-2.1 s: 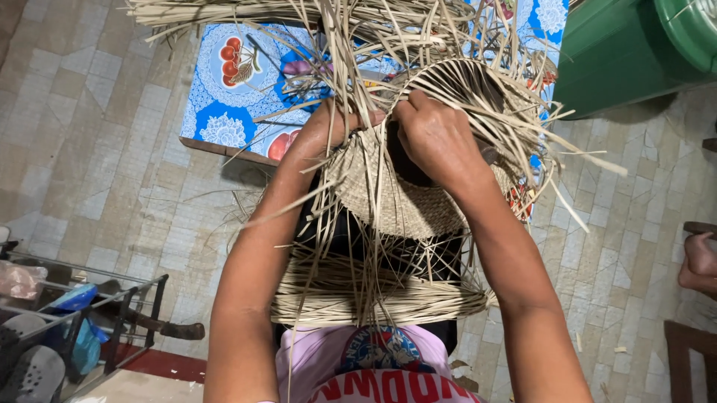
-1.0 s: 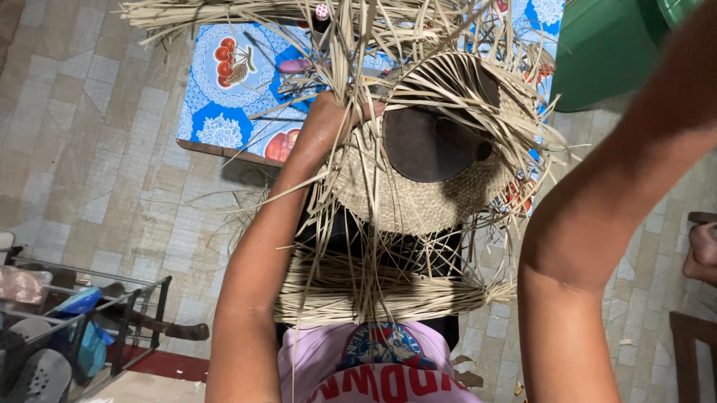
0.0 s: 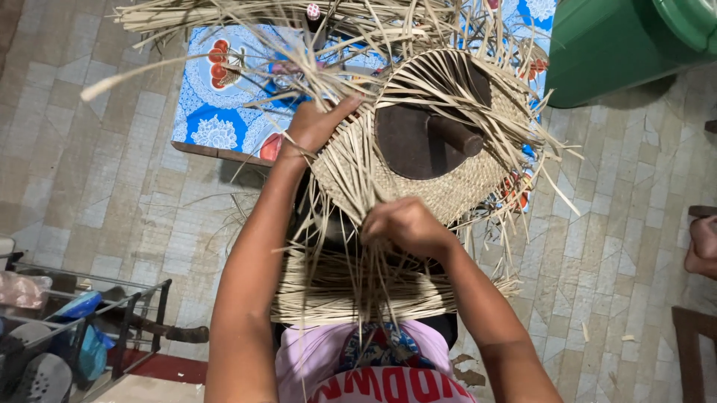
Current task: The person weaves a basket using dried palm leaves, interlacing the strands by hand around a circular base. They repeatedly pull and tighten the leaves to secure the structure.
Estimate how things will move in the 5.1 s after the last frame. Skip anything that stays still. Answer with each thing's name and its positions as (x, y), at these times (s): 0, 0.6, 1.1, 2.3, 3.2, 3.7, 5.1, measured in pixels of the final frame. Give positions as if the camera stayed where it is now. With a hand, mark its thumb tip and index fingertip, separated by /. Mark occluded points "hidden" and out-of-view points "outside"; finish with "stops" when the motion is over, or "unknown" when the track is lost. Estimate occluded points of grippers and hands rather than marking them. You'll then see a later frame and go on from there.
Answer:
woven palm leaf basket: (426, 146) (427, 141) (421, 140) (433, 141) (446, 153) (456, 153) (442, 153)
dark weight with wooden handle: (437, 125) (437, 125) (437, 125) (438, 119) (440, 137) (449, 135) (443, 131)
left hand: (362, 103)/(337, 122) (319, 107)/(313, 135) (348, 146)/(304, 127) (359, 146)/(340, 142) (377, 177)/(362, 178) (381, 170)/(356, 165) (382, 148)/(365, 153)
right hand: (364, 225)/(364, 235) (359, 212)/(354, 186) (314, 235)/(322, 196) (433, 120)/(443, 113) (438, 140)/(444, 138) (443, 160)/(463, 151) (385, 139)/(375, 137)

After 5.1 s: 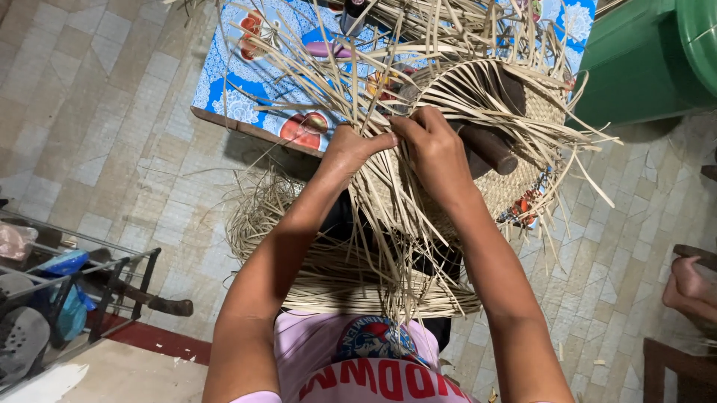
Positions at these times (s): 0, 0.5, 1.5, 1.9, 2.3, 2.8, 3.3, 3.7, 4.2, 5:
woven palm leaf basket: (459, 154) (463, 154) (463, 157) (458, 155) (456, 154) (455, 155) (444, 144) (433, 147) (436, 144) (446, 147)
left hand: (399, 140)/(379, 144) (389, 135)/(377, 141) (398, 122)/(383, 131) (390, 121)/(374, 127) (388, 121)/(371, 131) (348, 161)/(331, 170) (332, 172)/(331, 168) (332, 181)/(335, 174) (329, 179)/(333, 166) (330, 171)/(334, 174)
right hand: (405, 131)/(395, 128) (389, 136)/(397, 130) (318, 212)/(323, 212) (315, 212)/(319, 209) (316, 218)/(321, 217) (317, 216)/(313, 215) (309, 225)/(303, 222) (335, 173)/(336, 168) (339, 166)/(347, 159) (396, 166)/(388, 125)

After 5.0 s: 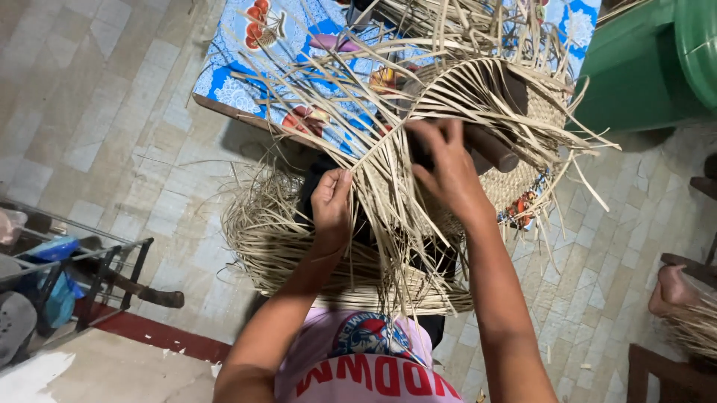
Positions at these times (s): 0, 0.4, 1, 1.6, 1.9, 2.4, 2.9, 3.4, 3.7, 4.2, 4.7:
woven palm leaf basket: (462, 151) (463, 153) (466, 149) (465, 148) (462, 145) (463, 146) (468, 134) (446, 130) (463, 140) (475, 153) (472, 147)
left hand: (343, 170)/(347, 173) (347, 175)/(349, 175) (340, 170)/(342, 172) (346, 171)/(347, 170) (349, 167)/(350, 167) (354, 171)/(354, 168) (354, 170)/(352, 161) (334, 167)/(331, 157) (344, 171)/(344, 163) (352, 165)/(355, 159) (354, 161)/(353, 154)
right hand: (412, 168)/(408, 127) (410, 58)/(399, 58) (404, 154)/(399, 129) (376, 162)/(375, 151) (360, 164)/(367, 153) (360, 167)/(362, 171) (357, 151)/(358, 160) (351, 168)/(361, 173) (359, 154)/(366, 161) (372, 171)/(382, 172) (365, 157)/(377, 163)

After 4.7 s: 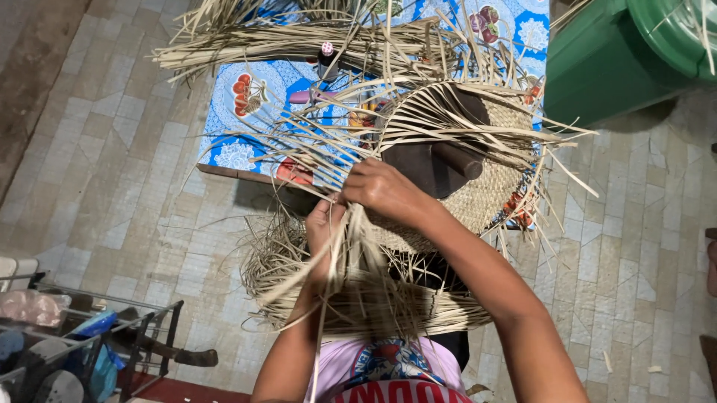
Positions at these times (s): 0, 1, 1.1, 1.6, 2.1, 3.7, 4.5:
woven palm leaf basket: (446, 168) (420, 168) (421, 167) (415, 166) (421, 166) (424, 165) (429, 165)
left hand: (343, 201)/(342, 195) (331, 199)/(333, 192) (331, 199)/(335, 200) (333, 194)/(340, 198) (334, 189)/(338, 197) (341, 189)/(343, 185) (341, 192)/(347, 186)
right hand: (344, 197)/(356, 200) (330, 187)/(330, 183) (339, 186)/(334, 183) (336, 204)/(339, 193) (339, 187)/(347, 179) (342, 171)/(335, 168) (348, 163)/(348, 158)

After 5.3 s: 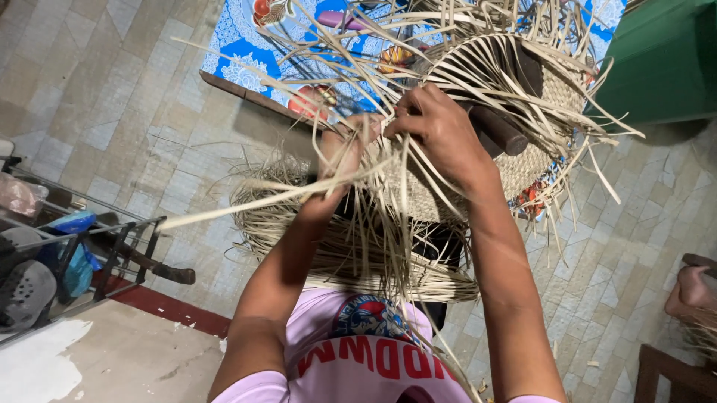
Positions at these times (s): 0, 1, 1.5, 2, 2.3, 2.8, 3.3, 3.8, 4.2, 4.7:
left hand: (353, 128)/(356, 126) (383, 123)/(383, 118) (380, 125)/(383, 128) (379, 119)/(378, 123) (378, 118)/(385, 123) (382, 118)/(384, 120) (383, 118)/(384, 118) (382, 124)/(379, 127) (381, 124)/(379, 131) (386, 129)/(384, 125)
right hand: (396, 129)/(396, 136) (399, 132)/(393, 127) (379, 104)/(383, 95) (386, 102)/(389, 95) (397, 106)/(395, 103) (386, 105)/(394, 105) (401, 123)/(400, 123) (385, 115)/(389, 111) (380, 108)/(385, 101) (400, 73)/(407, 78)

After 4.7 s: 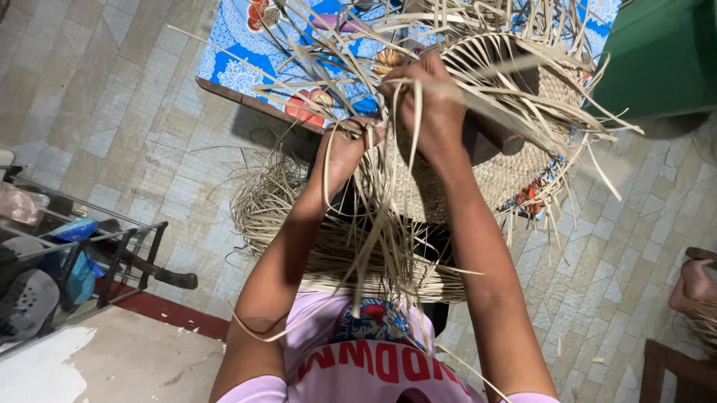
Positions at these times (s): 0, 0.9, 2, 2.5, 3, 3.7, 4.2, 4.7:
left hand: (384, 131)/(381, 128) (380, 119)/(377, 120) (384, 114)/(380, 123) (377, 113)/(380, 113) (390, 115)/(377, 130) (395, 115)/(385, 123) (396, 115)/(397, 116) (403, 107)/(392, 121)
right hand: (395, 76)/(402, 82) (401, 129)/(395, 129) (391, 103)/(399, 101) (406, 122)/(398, 126) (392, 73)/(389, 73) (408, 124)/(407, 120) (397, 91)/(394, 90) (410, 77)/(421, 78)

